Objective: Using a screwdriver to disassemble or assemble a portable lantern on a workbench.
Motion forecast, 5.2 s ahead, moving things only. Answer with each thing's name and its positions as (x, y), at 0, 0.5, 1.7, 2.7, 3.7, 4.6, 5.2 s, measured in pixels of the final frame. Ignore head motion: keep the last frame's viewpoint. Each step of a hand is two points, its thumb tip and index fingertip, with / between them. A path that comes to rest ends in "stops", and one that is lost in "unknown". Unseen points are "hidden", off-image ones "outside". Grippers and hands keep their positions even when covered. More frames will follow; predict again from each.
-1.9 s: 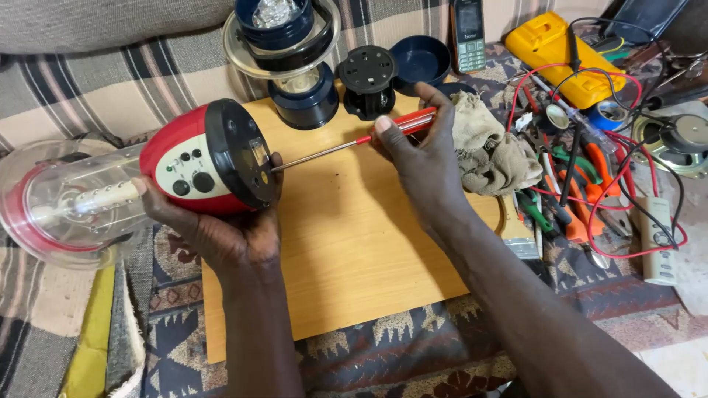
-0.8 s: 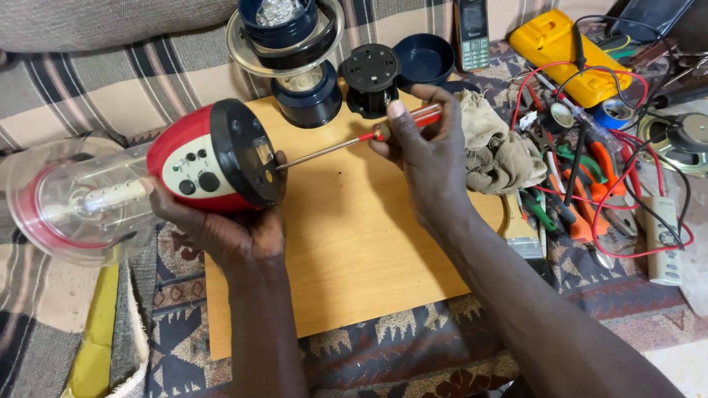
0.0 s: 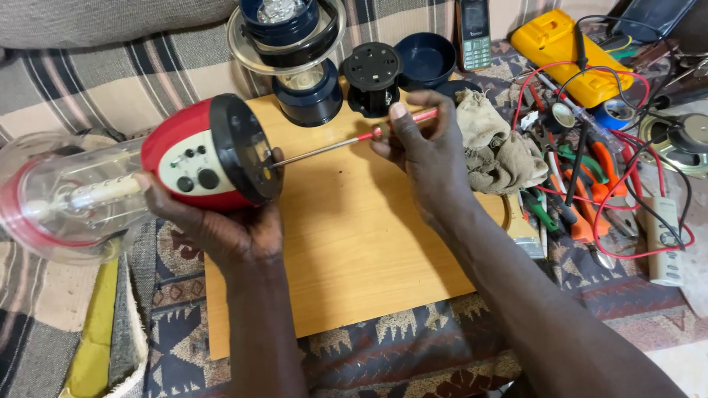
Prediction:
red lantern with clear globe: (166, 169) (172, 163) (163, 169) (159, 171) (152, 173) (137, 182) (135, 181)
red-handled screwdriver: (360, 138) (364, 136) (359, 134) (354, 132) (347, 136) (337, 152) (331, 160)
left hand: (146, 181)/(183, 130) (153, 174)/(194, 126) (142, 181)/(181, 129) (138, 184)/(175, 130) (132, 187)/(168, 127) (119, 193)/(153, 141) (115, 189)/(162, 138)
right hand: (400, 110)/(410, 102) (407, 109)/(418, 91) (398, 111)/(412, 85) (398, 114)/(409, 79) (393, 117)/(399, 90) (371, 139)/(378, 140) (358, 159)/(369, 155)

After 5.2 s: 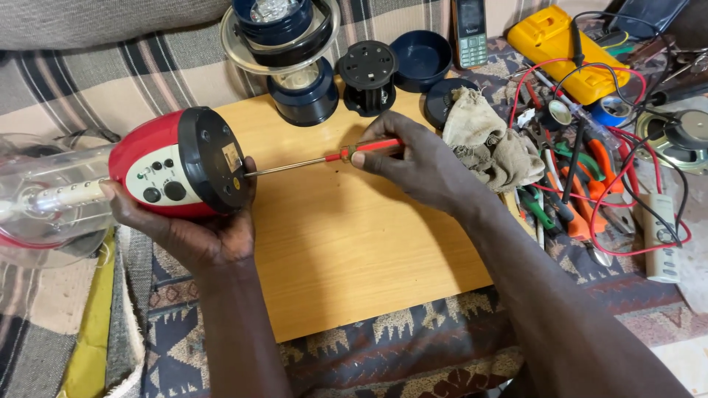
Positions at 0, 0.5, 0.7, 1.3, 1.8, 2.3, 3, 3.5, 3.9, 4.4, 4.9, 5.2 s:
red lantern with clear globe: (131, 180) (130, 180) (134, 177) (134, 170) (153, 168) (163, 159) (212, 150) (227, 142) (242, 140) (241, 145) (228, 148) (224, 150)
red-handled screwdriver: (329, 158) (330, 172) (332, 169) (336, 183) (340, 179) (352, 172) (398, 116) (413, 112) (429, 108) (429, 109) (416, 111) (413, 108)
left hand: (110, 189)/(157, 137) (108, 188)/(160, 139) (109, 187)/(164, 137) (113, 178)/(168, 132) (127, 173)/(182, 129) (139, 167)/(185, 119) (201, 155)/(247, 107) (221, 145)/(257, 102) (234, 143)/(268, 99) (226, 143)/(271, 101) (212, 147)/(255, 102) (211, 149)/(255, 107)
right hand: (355, 157)/(366, 153) (354, 157)/(365, 197) (345, 169)/(380, 184) (345, 170)/(364, 212) (343, 184)/(365, 186) (357, 162)/(373, 170) (423, 99)/(458, 65) (437, 88)/(469, 68) (456, 81)/(488, 67) (455, 79)/(494, 63) (443, 87)/(478, 66) (438, 90)/(482, 55)

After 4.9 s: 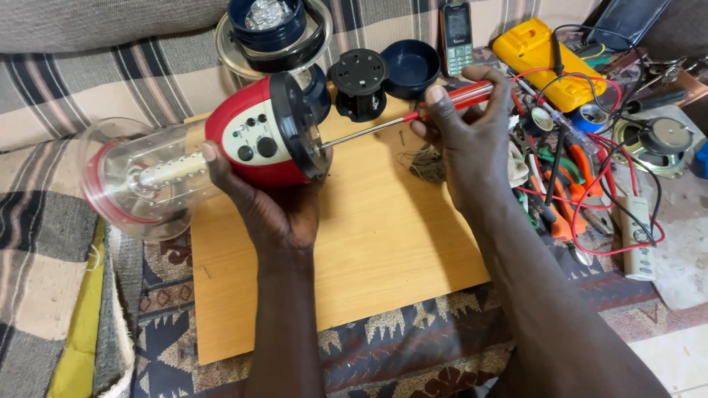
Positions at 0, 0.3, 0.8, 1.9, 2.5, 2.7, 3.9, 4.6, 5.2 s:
red lantern with clear globe: (222, 154) (219, 155) (220, 155) (206, 153) (208, 153) (216, 152) (217, 154) (216, 153) (222, 157)
red-handled screwdriver: (407, 118) (404, 116) (405, 121) (391, 133) (411, 91) (411, 88) (401, 90) stops
left hand: (208, 152)/(250, 109) (206, 154)/(250, 114) (208, 153)/(249, 109) (193, 148)/(238, 112) (194, 148)/(241, 113) (200, 147)/(249, 112) (202, 147)/(247, 114) (210, 144)/(252, 116) (213, 146)/(254, 119)
right hand: (433, 96)/(466, 77) (428, 99)/(470, 66) (429, 98)/(464, 80) (416, 107)/(441, 96) (451, 71)/(497, 36) (453, 72)/(497, 36) (446, 70)/(482, 38) (440, 80)/(473, 54) (430, 83)/(475, 47)

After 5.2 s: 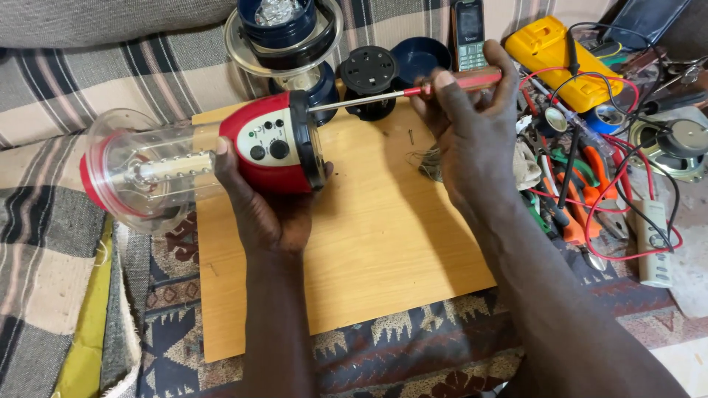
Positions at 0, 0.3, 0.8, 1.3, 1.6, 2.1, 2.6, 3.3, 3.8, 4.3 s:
left hand: (222, 146)/(263, 117) (226, 149)/(267, 120) (232, 145)/(269, 123) stops
right hand: (442, 82)/(488, 45) (442, 82)/(492, 42) (451, 80)/(471, 65) (449, 87)/(482, 53) (450, 85)/(482, 55) (451, 85)/(479, 59) (443, 90)/(482, 61) (452, 77)/(475, 58) (441, 90)/(480, 59) (448, 79)/(470, 62)

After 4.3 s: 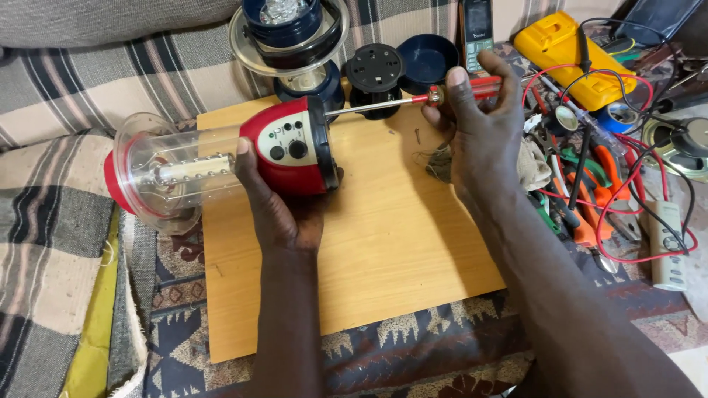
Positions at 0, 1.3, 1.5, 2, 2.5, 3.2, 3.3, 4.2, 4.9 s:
red lantern with clear globe: (248, 160) (249, 159) (246, 158) (245, 159) (237, 163) (236, 165) (235, 165) (224, 168) (224, 165)
red-handled screwdriver: (416, 99) (416, 98) (412, 91) (411, 91) (405, 95) (400, 98) (398, 97) (395, 91) (401, 101)
left hand: (243, 147)/(276, 127) (247, 144)/(279, 123) (242, 145)/(275, 124) (241, 146)/(275, 125) (232, 152)/(261, 124) (231, 151)/(264, 126) (231, 153)/(263, 130) (222, 158)/(254, 128) (227, 156)/(256, 126)
right hand: (457, 76)/(479, 58) (464, 76)/(480, 57) (461, 85)/(493, 50) (453, 83)/(494, 42) (452, 86)/(468, 65) (437, 82)/(467, 53) (437, 89)/(479, 49) (436, 84)/(478, 36) (439, 80)/(460, 70)

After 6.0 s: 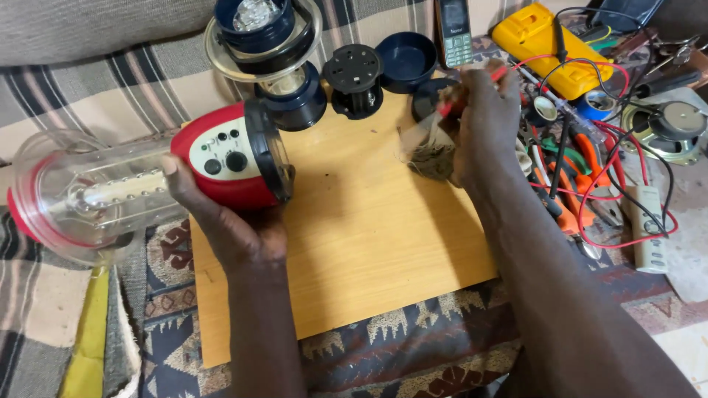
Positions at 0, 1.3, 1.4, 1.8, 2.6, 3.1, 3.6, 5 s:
red lantern with clear globe: (180, 176) (181, 179) (183, 180) (195, 178) (192, 180) (203, 179) stops
red-handled screwdriver: (445, 111) (379, 183) (368, 193) (364, 202) (362, 205) (356, 210) stops
left hand: (168, 168)/(211, 126) (160, 171)/(206, 133) (161, 168)/(208, 130) (172, 168)/(224, 126) (169, 170)/(216, 133) (182, 169)/(231, 132) (178, 169)/(227, 130) (185, 164)/(228, 138)
right hand: (467, 75)/(475, 67) (324, 147)/(322, 159) (308, 160)/(304, 158) (311, 173)/(296, 170) (311, 148)/(317, 153) (301, 155)/(301, 157) (301, 159)/(303, 163) (303, 165)/(292, 162)

